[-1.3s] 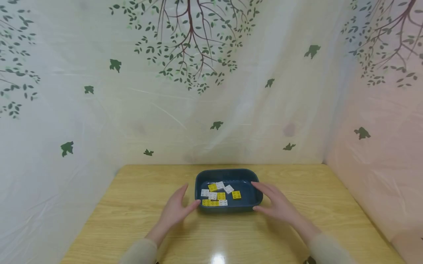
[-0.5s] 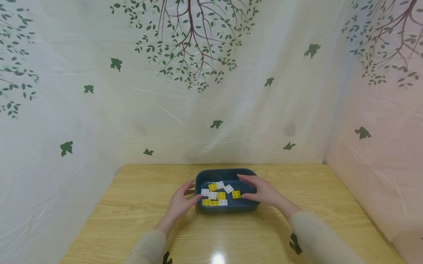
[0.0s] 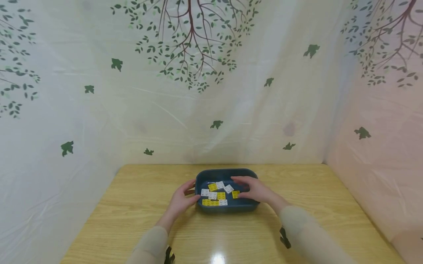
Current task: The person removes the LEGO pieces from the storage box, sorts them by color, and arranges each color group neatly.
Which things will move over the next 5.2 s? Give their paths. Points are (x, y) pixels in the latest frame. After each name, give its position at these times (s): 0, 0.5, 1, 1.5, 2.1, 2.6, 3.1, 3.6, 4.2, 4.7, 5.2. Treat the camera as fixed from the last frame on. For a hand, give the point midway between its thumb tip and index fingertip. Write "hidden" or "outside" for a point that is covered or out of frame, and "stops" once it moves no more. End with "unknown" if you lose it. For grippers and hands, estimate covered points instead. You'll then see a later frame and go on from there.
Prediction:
right hand: (235, 187) (233, 188) (233, 191) (232, 191) (232, 195) (231, 195) (232, 196) (232, 197) (231, 195) (231, 188) (232, 190)

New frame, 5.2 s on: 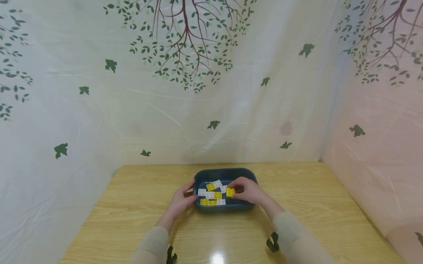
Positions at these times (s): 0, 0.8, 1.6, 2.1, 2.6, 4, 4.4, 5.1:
yellow LEGO brick: (231, 192) (226, 203) (212, 218) (205, 224) stops
right hand: (230, 192) (226, 203) (211, 220) (204, 224) (202, 226) (204, 222) (205, 213) (215, 192)

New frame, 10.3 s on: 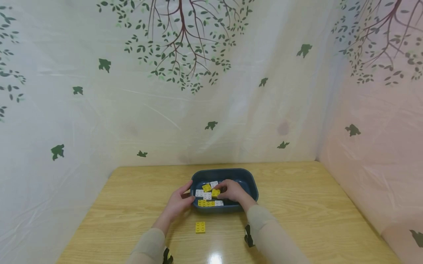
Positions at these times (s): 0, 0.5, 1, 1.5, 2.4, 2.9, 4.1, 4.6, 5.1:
yellow LEGO brick: (215, 193) (214, 190) (214, 191) (216, 195) (222, 206) (221, 215) (216, 226) stops
right hand: (216, 193) (215, 190) (214, 190) (217, 195) (222, 205) (221, 215) (216, 226) (215, 227) (212, 227)

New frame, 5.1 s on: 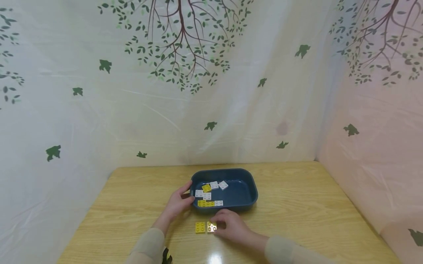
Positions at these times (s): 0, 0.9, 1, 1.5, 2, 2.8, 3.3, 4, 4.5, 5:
right hand: (212, 227) (214, 228) (215, 228) (217, 224) (215, 212) (212, 196) (212, 193) (211, 196) (210, 202) (211, 203)

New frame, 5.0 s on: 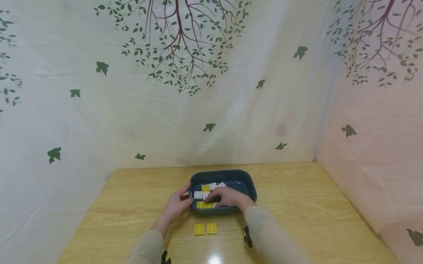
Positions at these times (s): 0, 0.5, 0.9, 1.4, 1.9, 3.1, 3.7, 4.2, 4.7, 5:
yellow LEGO brick: (209, 205) (209, 205) (209, 206) (209, 206) (209, 205) (210, 201) (213, 196) (216, 195) (220, 200) (224, 202)
right hand: (210, 205) (210, 205) (210, 205) (209, 205) (209, 205) (212, 201) (215, 196) (218, 196) (222, 199) (226, 202)

